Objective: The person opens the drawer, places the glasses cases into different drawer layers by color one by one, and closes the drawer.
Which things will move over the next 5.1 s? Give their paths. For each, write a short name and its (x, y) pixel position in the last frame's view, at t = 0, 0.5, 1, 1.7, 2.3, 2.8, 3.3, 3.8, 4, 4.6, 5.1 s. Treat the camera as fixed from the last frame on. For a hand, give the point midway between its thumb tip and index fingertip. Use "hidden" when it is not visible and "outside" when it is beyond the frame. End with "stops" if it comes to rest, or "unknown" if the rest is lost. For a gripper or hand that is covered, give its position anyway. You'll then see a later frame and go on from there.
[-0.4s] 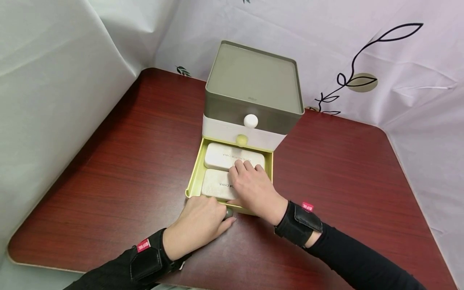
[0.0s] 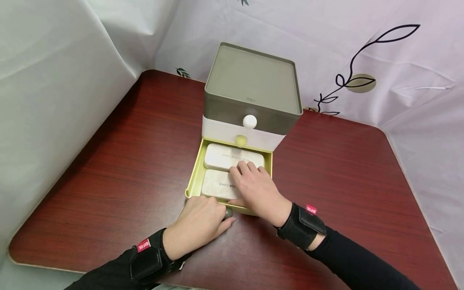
yellow-green drawer: (230, 179) (230, 179) (232, 179) (234, 178) (235, 177) (236, 174) (237, 172) (238, 170) stops
cream glasses case: (232, 186) (251, 181) stops
left hand: (221, 226) (221, 228) (222, 226) (223, 221) (225, 217) (226, 210) (227, 207) (228, 202) (227, 201) (228, 198) (229, 196)
right hand: (229, 192) (244, 179) (260, 177) (272, 181) (274, 182) (276, 182) (277, 183) (274, 184) (274, 185) (272, 188) (274, 190)

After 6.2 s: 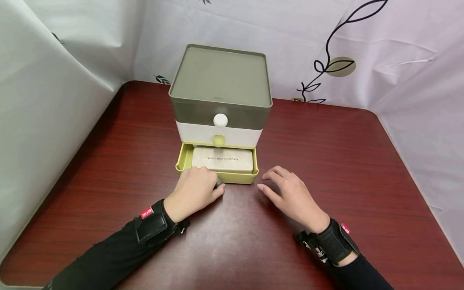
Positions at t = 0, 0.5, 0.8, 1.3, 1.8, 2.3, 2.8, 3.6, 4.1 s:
yellow-green drawer: (218, 164) (217, 163) (217, 162) (218, 160) (217, 159) (217, 157) (218, 156) (218, 153) (218, 151)
left hand: (210, 190) (211, 188) (211, 185) (211, 182) (211, 178) (211, 175) (212, 173) (213, 167) (213, 163)

